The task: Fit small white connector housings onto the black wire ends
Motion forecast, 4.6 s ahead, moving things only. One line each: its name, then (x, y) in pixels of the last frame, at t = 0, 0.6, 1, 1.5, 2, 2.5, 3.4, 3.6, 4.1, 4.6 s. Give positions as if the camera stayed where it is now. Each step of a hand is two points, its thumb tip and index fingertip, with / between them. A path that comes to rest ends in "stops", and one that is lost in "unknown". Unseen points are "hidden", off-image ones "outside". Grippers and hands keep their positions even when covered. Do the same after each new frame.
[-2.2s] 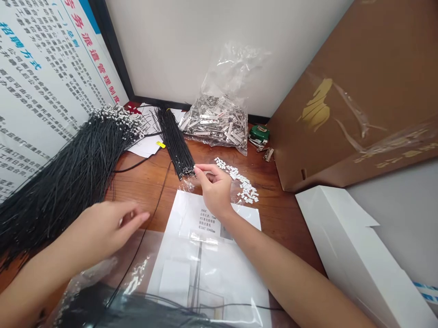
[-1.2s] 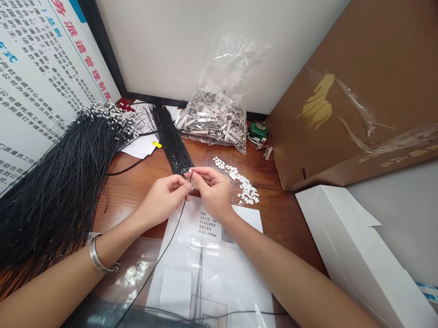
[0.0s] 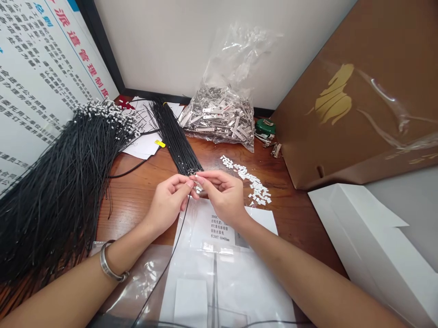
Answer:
thin black wire: (171, 256) (166, 256) (161, 260) (156, 260) (154, 258) (154, 259) (152, 260) stops
left hand: (197, 180)/(194, 189) (194, 178)/(194, 185) (194, 179)/(195, 179) (194, 178)/(195, 184) (196, 181)/(195, 187) (195, 180)/(196, 182) (196, 181)/(196, 186) (196, 180)/(195, 186) (196, 181)/(194, 189) (196, 182)/(194, 189)

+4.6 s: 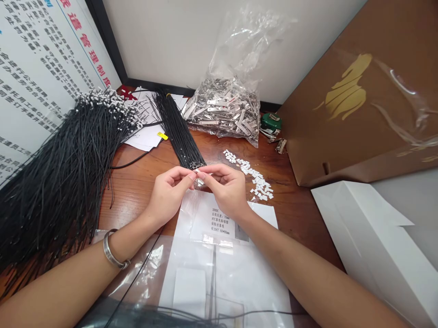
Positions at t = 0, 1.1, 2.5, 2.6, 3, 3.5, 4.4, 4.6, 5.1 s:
thin black wire: (151, 250) (151, 251) (148, 257) (148, 257) (151, 257) stops

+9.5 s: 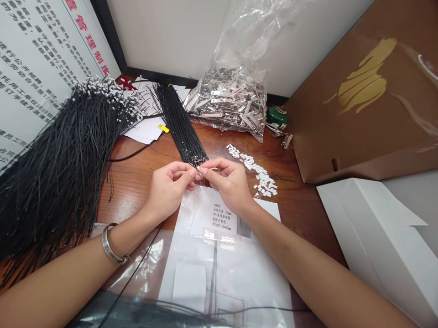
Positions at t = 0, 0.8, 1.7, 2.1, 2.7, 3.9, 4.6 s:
thin black wire: (148, 250) (152, 250) (166, 249) (161, 249) (152, 249) (139, 250) (140, 251)

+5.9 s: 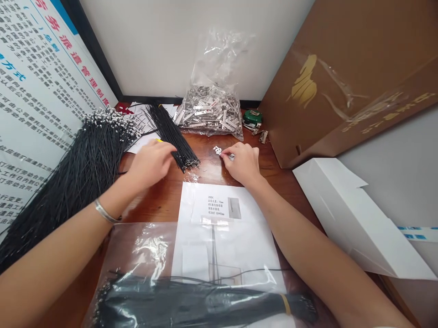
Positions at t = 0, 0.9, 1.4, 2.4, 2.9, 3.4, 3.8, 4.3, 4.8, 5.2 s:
thin black wire: hidden hidden hidden hidden hidden (140, 235) (157, 253) (158, 241) (167, 240) (144, 236)
small white connector housing: hidden hidden (220, 153) hidden hidden hidden hidden hidden hidden (186, 171)
left hand: (169, 156)/(174, 151) (186, 162)/(189, 163) (188, 165)/(190, 166) (190, 184)/(196, 182) unknown
right hand: (224, 154)/(221, 157) (225, 150)/(224, 154) (222, 153)/(220, 155) (189, 183)/(183, 186) (183, 193)/(171, 192) unknown

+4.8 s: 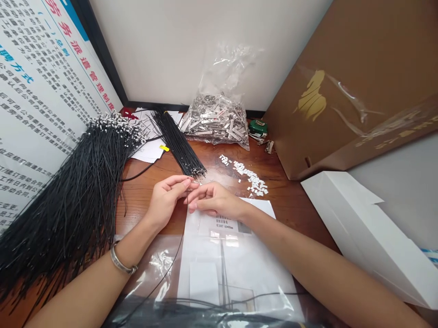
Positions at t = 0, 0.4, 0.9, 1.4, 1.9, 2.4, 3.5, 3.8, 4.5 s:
thin black wire: (175, 257) (150, 253) (146, 256) (147, 256) (148, 255) (149, 255) (146, 257) stops
left hand: (192, 180)/(192, 180) (190, 180)/(193, 179) (197, 186)/(196, 181) (199, 184)/(196, 187) (198, 183)/(196, 184) (198, 183)/(195, 185) (200, 185)/(197, 189) (199, 185)/(196, 188) (197, 183)/(195, 185)
right hand: (189, 206)/(186, 204) (197, 183)/(195, 182) (198, 183)/(196, 183) (198, 181)/(196, 182) (199, 181)/(196, 178) (197, 185)/(194, 181) (199, 186)/(196, 187) (198, 186)/(196, 186) (200, 180)/(198, 180)

